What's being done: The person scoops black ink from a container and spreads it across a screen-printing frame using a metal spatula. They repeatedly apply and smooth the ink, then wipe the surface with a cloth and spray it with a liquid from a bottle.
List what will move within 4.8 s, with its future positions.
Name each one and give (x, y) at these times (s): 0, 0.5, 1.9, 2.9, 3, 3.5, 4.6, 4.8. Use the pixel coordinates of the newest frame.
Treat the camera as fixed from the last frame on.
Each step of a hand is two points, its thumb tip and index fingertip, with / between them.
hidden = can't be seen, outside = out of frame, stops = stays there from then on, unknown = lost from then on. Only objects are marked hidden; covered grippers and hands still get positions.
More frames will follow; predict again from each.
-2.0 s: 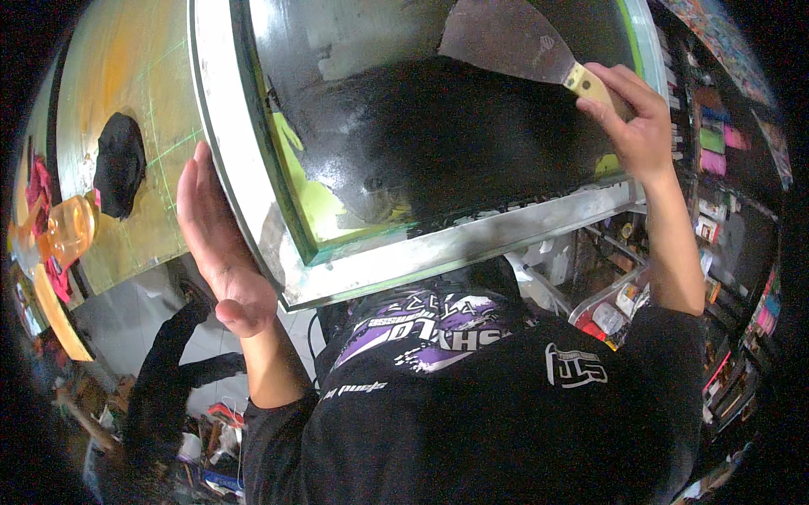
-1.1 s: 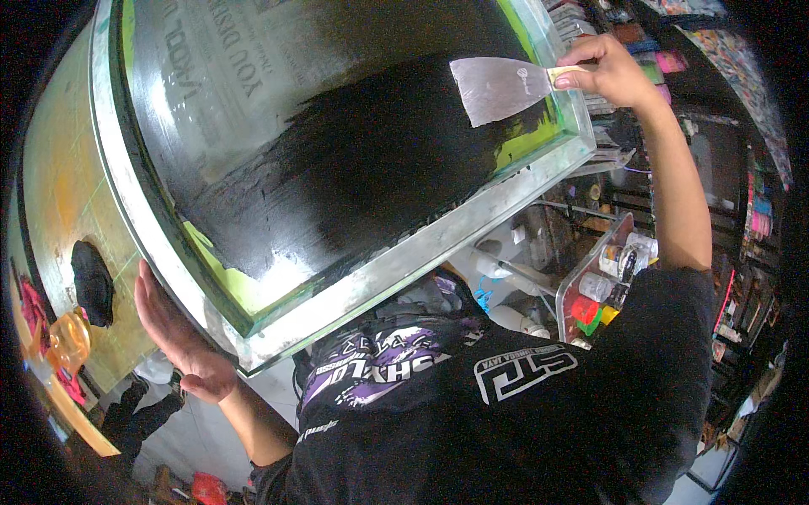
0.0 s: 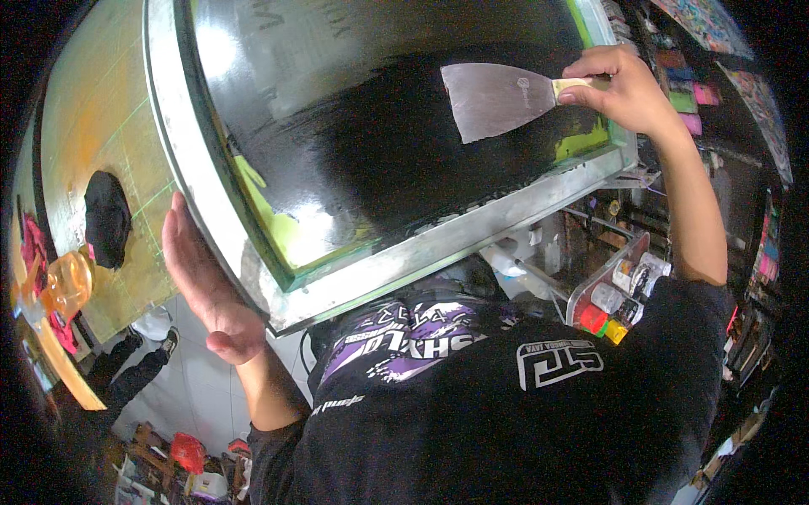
metal spatula with wooden handle: (518, 97) (477, 110) (615, 287) (619, 342) (622, 340) (632, 322) (614, 321) (609, 330)
left hand: (210, 345)/(165, 211) (212, 353)/(170, 205) (238, 367)/(157, 249) (631, 298)/(631, 280) (633, 302)/(633, 283) (615, 311)/(614, 294) (606, 335)/(602, 318) (605, 335)/(601, 318)
right hand: (569, 96)/(573, 77) (534, 106)/(545, 83) (607, 308)/(585, 307) (608, 357)/(616, 354) (611, 356)/(621, 354) (627, 338)/(636, 330) (615, 334)/(620, 323) (613, 341)/(617, 330)

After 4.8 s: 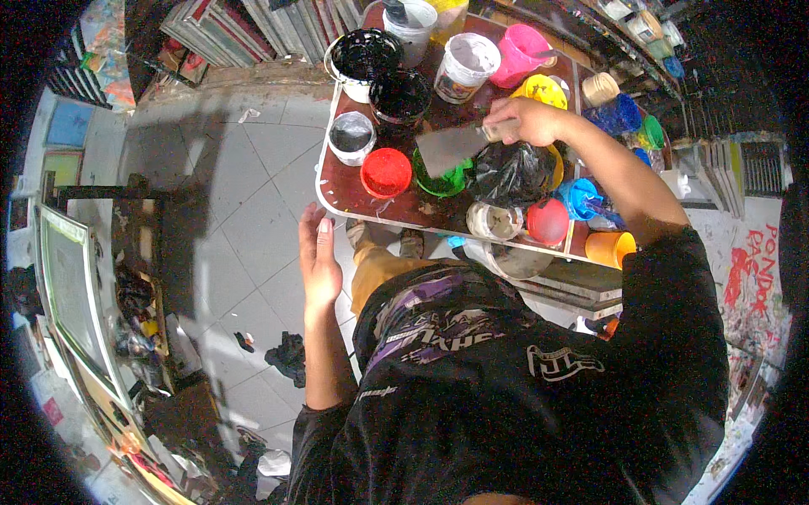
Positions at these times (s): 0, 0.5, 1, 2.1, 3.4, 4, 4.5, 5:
metal spatula with wooden handle: (468, 143) (443, 109) (461, 109) (499, 106) (455, 104) (460, 142) (489, 156) (424, 113)
right hand: (503, 142)/(484, 124) (474, 125)/(463, 104) (495, 122)/(478, 119) (535, 119)/(518, 98) (480, 112)/(474, 103) (487, 140)/(479, 134) (488, 142)/(476, 157) (441, 136)/(444, 131)

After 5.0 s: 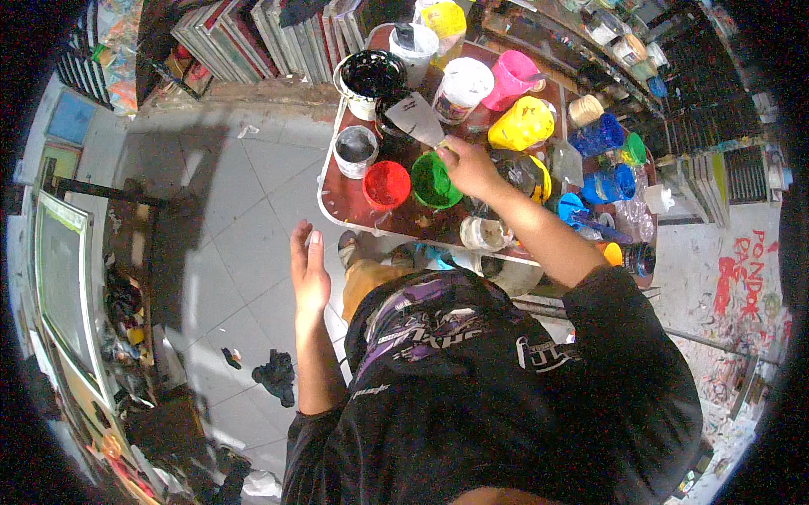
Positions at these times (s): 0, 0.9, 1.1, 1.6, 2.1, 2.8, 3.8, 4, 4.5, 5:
metal spatula with wooden handle: (425, 129) (432, 117) (413, 130) (412, 210) (157, 325) (90, 343) (63, 223) (64, 230) (83, 221) (79, 249)
left hand: (313, 233)/(305, 221) (303, 248)/(294, 234) (288, 267)/(280, 254) (228, 307)/(211, 295) (215, 441)/(215, 439) (169, 414)/(169, 410) (101, 393)/(101, 401) (102, 397)/(104, 404) stops
right hand: (439, 150)/(442, 147) (447, 156)/(455, 126) (431, 172)/(433, 144) (418, 231)/(417, 197) (182, 324)/(160, 313) (99, 323)/(89, 324) (64, 217)/(59, 207) (63, 227)/(58, 217) (75, 198)/(71, 199) (73, 217)/(68, 229)

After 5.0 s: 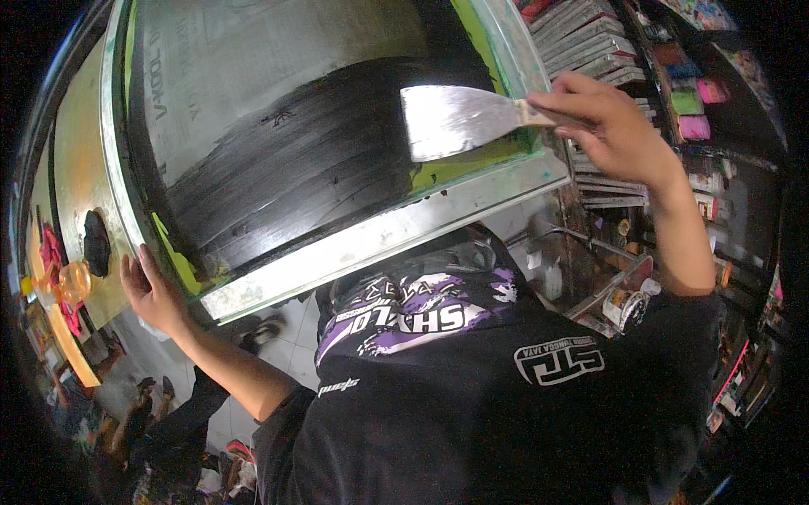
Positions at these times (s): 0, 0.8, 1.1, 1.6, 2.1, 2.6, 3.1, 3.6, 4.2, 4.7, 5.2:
metal spatula with wooden handle: (483, 119) (450, 87) (361, 92) (240, 145) (232, 217) (176, 198) (404, 143) (510, 164) (476, 67) outside outside
left hand: (142, 253)/(128, 254) (142, 257)/(132, 250) (152, 254)/(143, 242) (157, 248)/(146, 236) (157, 248)/(146, 236) (156, 249)/(145, 236) (147, 255)/(139, 239) (144, 251)/(133, 245) (145, 256)/(134, 250) (148, 257)/(138, 252) (151, 260)/(139, 253)
right hand: (571, 129)/(536, 95) (543, 98)/(500, 62) (460, 79)/(397, 57) (321, 129)/(255, 111) (300, 242)/(260, 208) (219, 246)/(209, 205) (467, 231)/(459, 181) (534, 246)/(538, 205) (507, 138)/(505, 106) (461, 37)/(459, 23) outside

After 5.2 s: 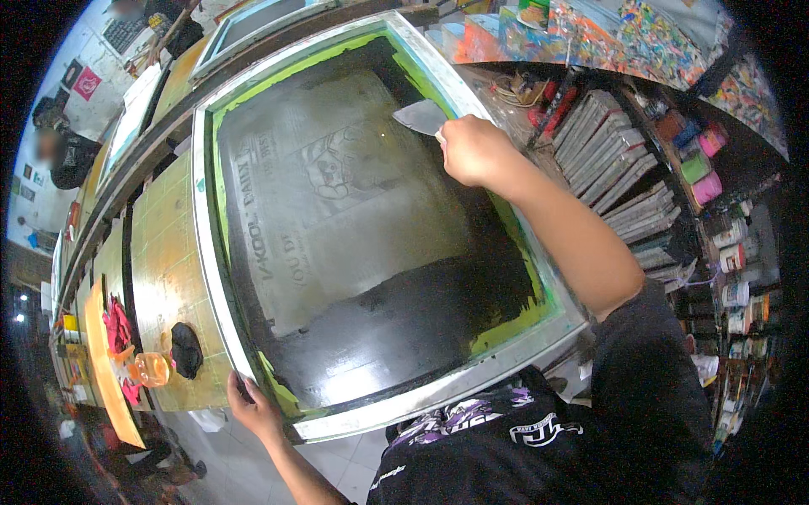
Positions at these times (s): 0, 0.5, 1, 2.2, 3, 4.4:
metal spatula with wooden handle: (429, 121) (377, 56) (402, 25) (327, 69) (494, 180) (495, 270)
right hand: (455, 152)/(454, 150) (396, 66)/(396, 63) (440, 49)/(432, 27) (351, 63)/(344, 56) (544, 180)/(527, 154) (529, 257)/(500, 236)

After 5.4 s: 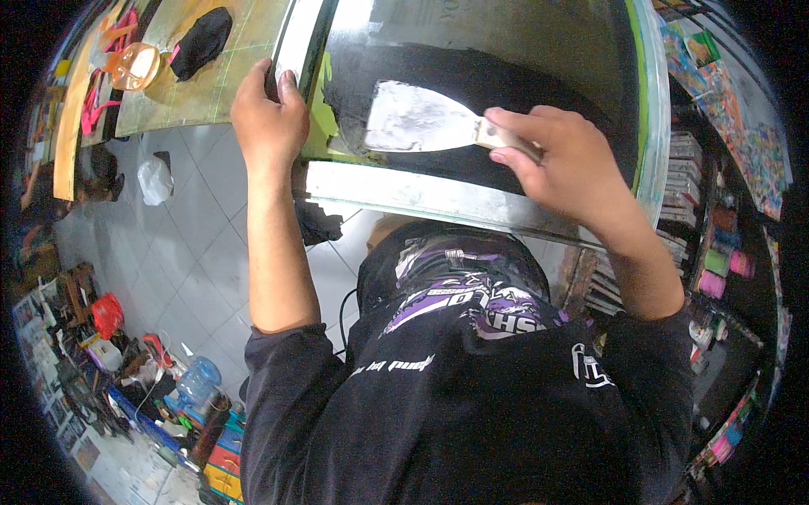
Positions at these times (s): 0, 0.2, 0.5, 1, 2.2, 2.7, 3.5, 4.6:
metal spatula with wooden handle: (449, 125) (447, 85) (621, 151) (634, 184) (627, 235) (606, 224) (635, 202) (634, 247)
left hand: (285, 74)/(268, 61) (287, 72)/(268, 61) (284, 71)/(270, 60) (266, 73)/(250, 64) (249, 76)/(235, 66) (253, 74)/(238, 64) (253, 78)/(239, 67) (270, 82)/(254, 69)
right hand: (506, 154)/(499, 115) (510, 130)/(506, 93) (664, 180)/(661, 151) (670, 209)/(670, 184) (660, 264)/(664, 240) (642, 250)/(644, 223) (666, 240)/(671, 214) (636, 308)/(651, 281)

